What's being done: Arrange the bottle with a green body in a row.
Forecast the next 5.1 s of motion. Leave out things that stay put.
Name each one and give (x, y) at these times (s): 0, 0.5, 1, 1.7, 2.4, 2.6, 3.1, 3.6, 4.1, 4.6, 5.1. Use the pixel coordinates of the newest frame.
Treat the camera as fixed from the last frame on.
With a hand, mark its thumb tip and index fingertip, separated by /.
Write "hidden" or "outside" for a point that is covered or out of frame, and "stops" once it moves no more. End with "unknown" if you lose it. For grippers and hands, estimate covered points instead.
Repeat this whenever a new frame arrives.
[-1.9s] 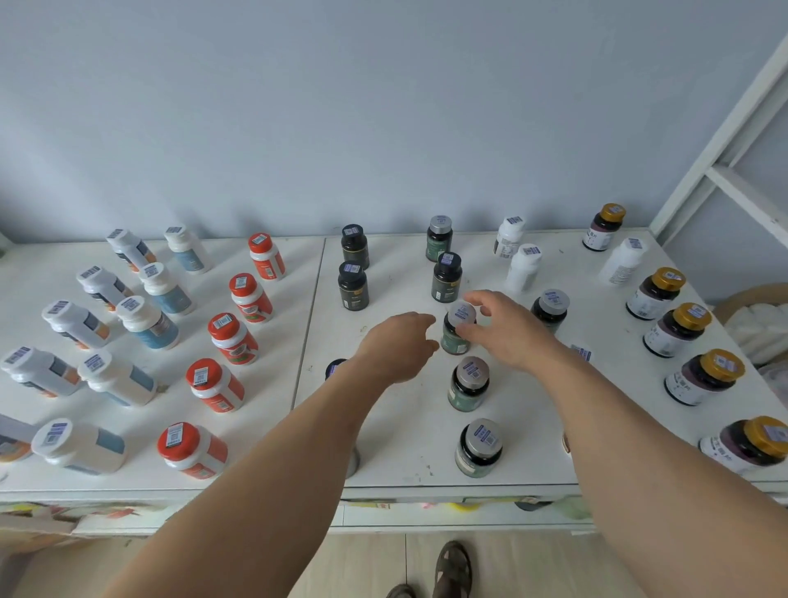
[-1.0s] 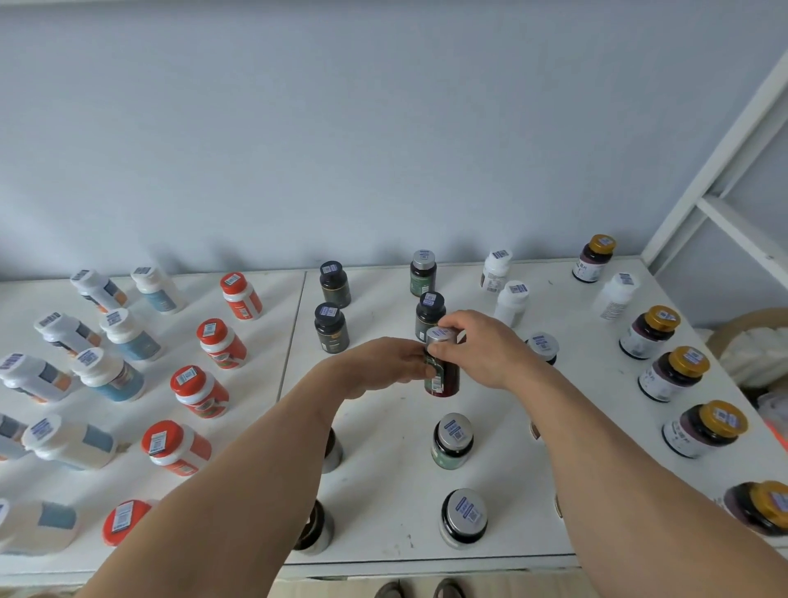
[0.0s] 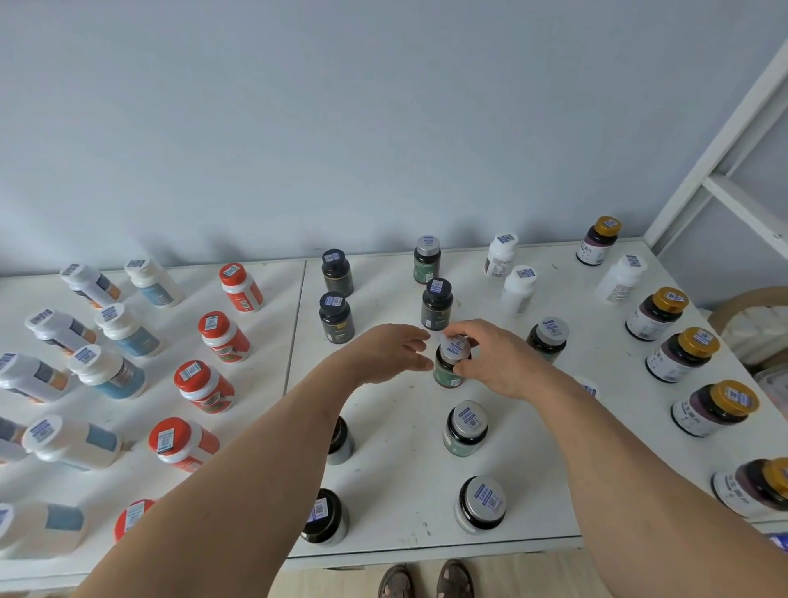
black bottle with black cap: (436, 305) (436, 305) (439, 298) (439, 291) (418, 310) (399, 333) (345, 360) (328, 366) (336, 366) stops
left hand: (431, 363)/(428, 334) (423, 312)/(416, 281) (437, 310)/(434, 299) (434, 295)/(439, 285) (387, 318)/(385, 309) (358, 338)/(355, 332) (311, 345)/(317, 332) (300, 349)/(307, 333) (311, 324)/(316, 319) (385, 270)/(383, 265) (415, 268)/(405, 258)
right hand: (454, 365)/(446, 328) (445, 297)/(445, 264) (437, 292)/(432, 268) (426, 268)/(430, 255) (414, 303)/(414, 271) (394, 326)/(393, 292) (337, 356)/(339, 323) (322, 365)/(324, 331) (327, 346)/(337, 310) (414, 257)/(415, 241) (420, 254)/(420, 233)

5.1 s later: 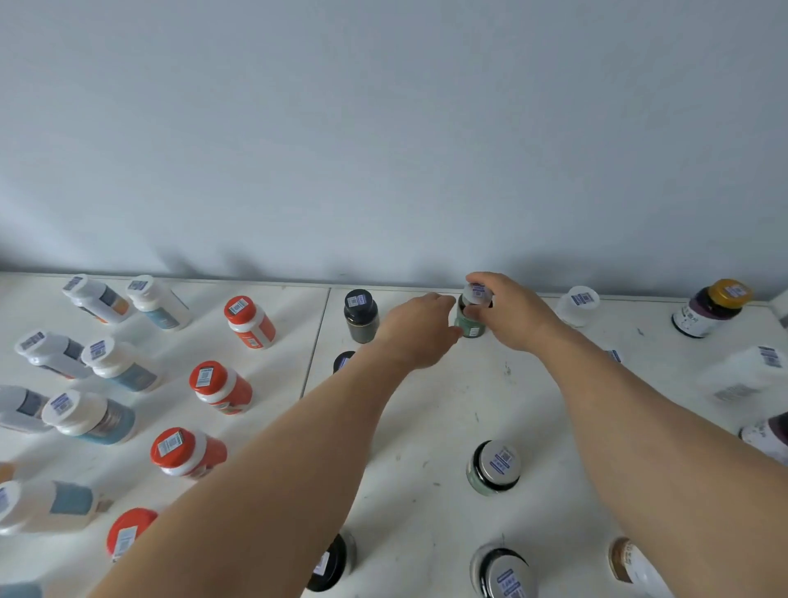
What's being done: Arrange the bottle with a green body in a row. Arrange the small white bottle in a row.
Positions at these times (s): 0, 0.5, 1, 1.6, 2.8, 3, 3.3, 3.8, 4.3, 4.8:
left hand: (457, 324)/(446, 305) (472, 312)/(476, 304) (477, 307)/(485, 293) (450, 319)/(445, 309) outside/(563, 568) outside outside outside outside outside
right hand: (465, 304)/(468, 275) (464, 293)/(470, 277) (473, 285)/(479, 272) (466, 321)/(474, 289) outside/(616, 594) outside outside outside outside outside

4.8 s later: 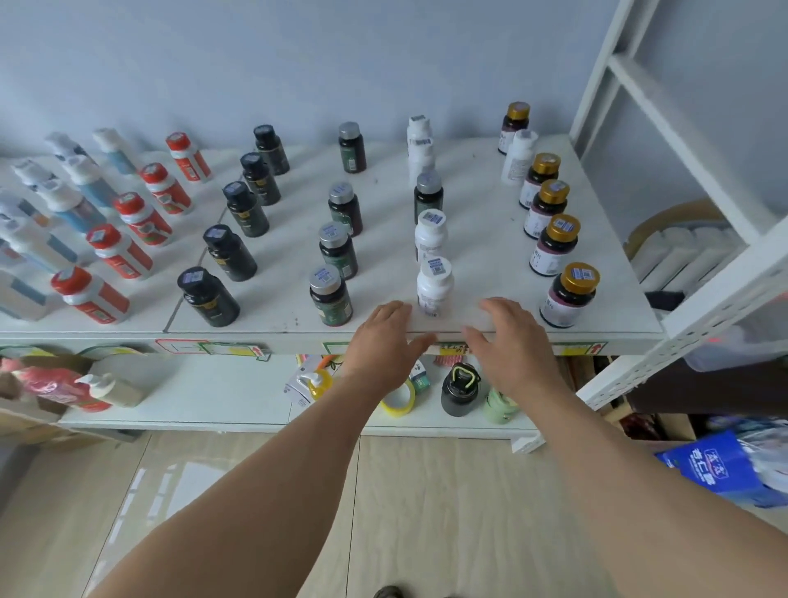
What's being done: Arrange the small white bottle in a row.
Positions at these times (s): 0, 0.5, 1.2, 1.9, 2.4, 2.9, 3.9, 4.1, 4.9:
left hand: (431, 331)/(407, 301) (434, 298)/(424, 283) (430, 285)/(435, 275) (414, 275)/(413, 237) (413, 235)/(413, 203) (429, 234)/(424, 217) (417, 221)/(419, 203) (412, 222)/(415, 198) (422, 199)/(413, 186)
right hand: (467, 325)/(479, 301) (429, 276)/(431, 245) (422, 248)/(431, 230) (435, 282)/(432, 248) (434, 216)/(440, 188) (421, 211)/(421, 190) (414, 200)/(419, 183) (424, 223)/(422, 199) (427, 181)/(425, 163)

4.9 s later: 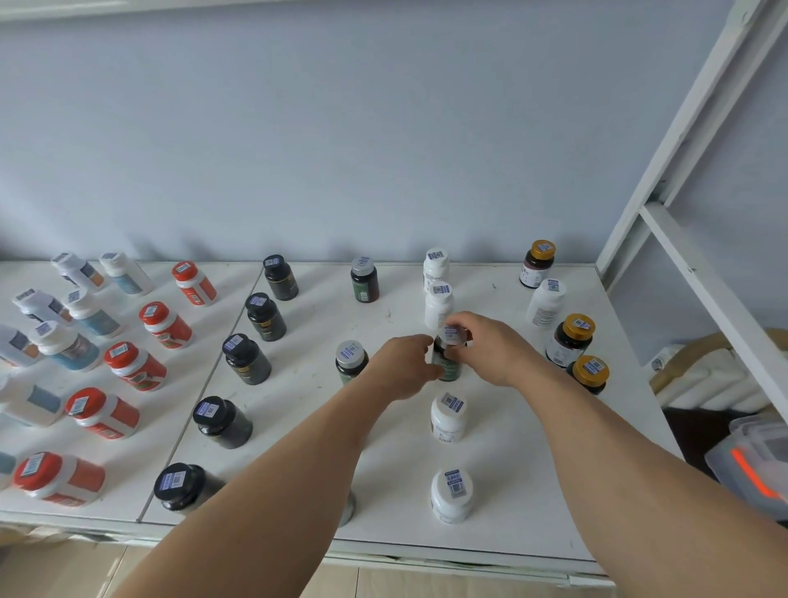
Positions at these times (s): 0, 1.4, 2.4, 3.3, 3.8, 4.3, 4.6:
green bottle with silver cap: (448, 353) (415, 316) (343, 302) (355, 293) (362, 287) stops
left hand: (441, 366)/(430, 342) (391, 318)/(386, 306) (342, 301)/(347, 292) (408, 294)/(406, 286) (440, 312)/(437, 299) (436, 298)/(440, 290) (434, 300)/(440, 290)
right hand: (446, 349)/(445, 322) (400, 306)/(423, 295) (343, 304)/(364, 291) (440, 304)/(437, 273) (437, 291)/(444, 278) (432, 278)/(440, 274) (432, 278)/(439, 275)

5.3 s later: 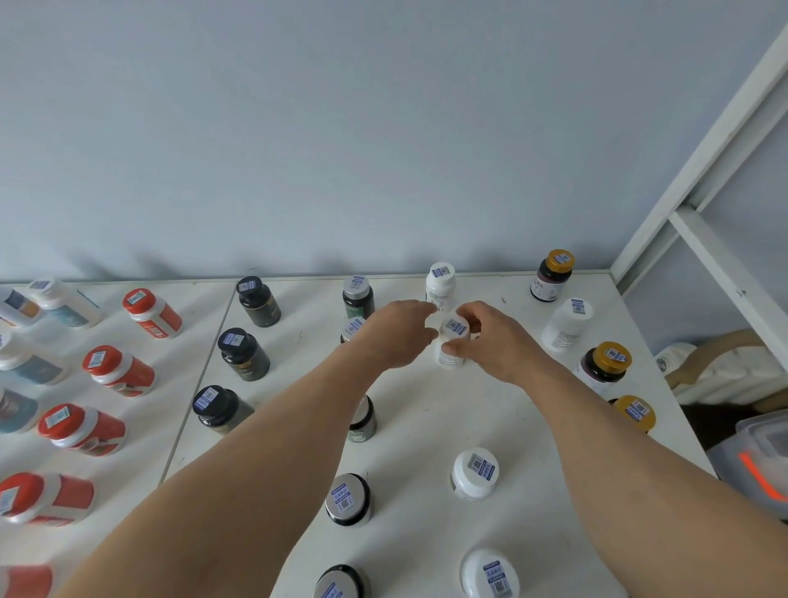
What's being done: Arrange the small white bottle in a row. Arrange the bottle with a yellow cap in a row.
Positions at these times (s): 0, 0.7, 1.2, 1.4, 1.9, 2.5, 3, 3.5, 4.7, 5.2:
left hand: (434, 324)/(432, 300) (431, 297)/(422, 289) (444, 277)/(440, 275) (444, 277)/(444, 276) (446, 279)/(449, 272) (436, 290)/(440, 273) (422, 292)/(421, 282) (427, 286)/(420, 279) outside/(598, 562) outside/(600, 576)
right hand: (444, 342)/(453, 316) (440, 282)/(434, 262) (438, 253)/(445, 240) (437, 249)/(445, 242) (435, 249)/(452, 246) (429, 262)/(457, 258) (425, 286)/(449, 271) (451, 299)/(458, 287) outside/(764, 580) outside

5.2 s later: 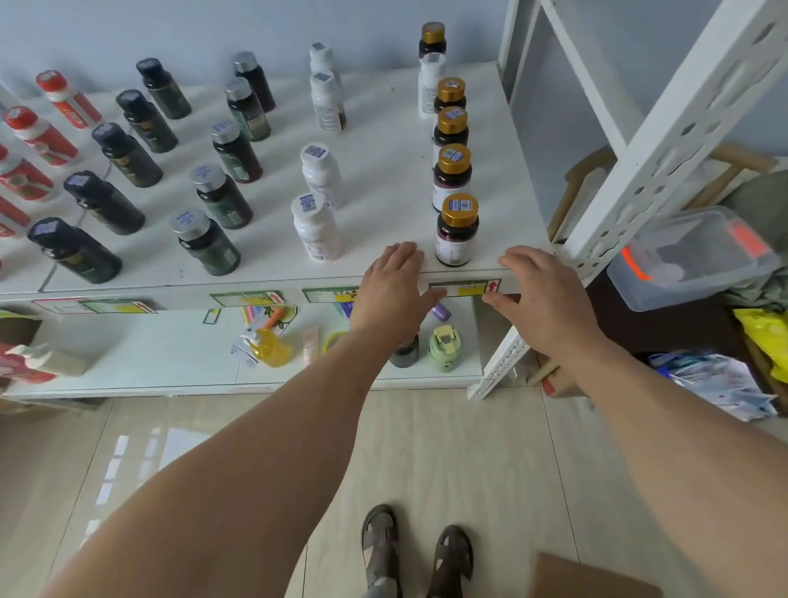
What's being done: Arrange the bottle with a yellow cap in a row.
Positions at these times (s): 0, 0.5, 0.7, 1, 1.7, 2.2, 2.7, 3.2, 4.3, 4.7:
dark bottle with yellow cap: (451, 175) (451, 175) (451, 175) (451, 175) (451, 175) (451, 175) (451, 175) (451, 175) (454, 148) (452, 172)
left hand: (440, 285)/(418, 246) (431, 281)/(416, 249) (433, 279)/(417, 250) (450, 269)/(439, 240) (458, 230)/(455, 220) (458, 235)/(454, 219) (431, 225)/(424, 202) (432, 188)/(420, 166) (449, 145)/(451, 143) (446, 165)/(435, 149)
right hand: (487, 293)/(502, 258) (491, 286)/(504, 265) (488, 281)/(501, 258) (462, 219)/(474, 177) (444, 190)/(457, 166) (452, 195)/(462, 169) (450, 220)/(455, 185) (445, 150)/(454, 121) (442, 119)/(446, 101) (450, 150)/(450, 126)

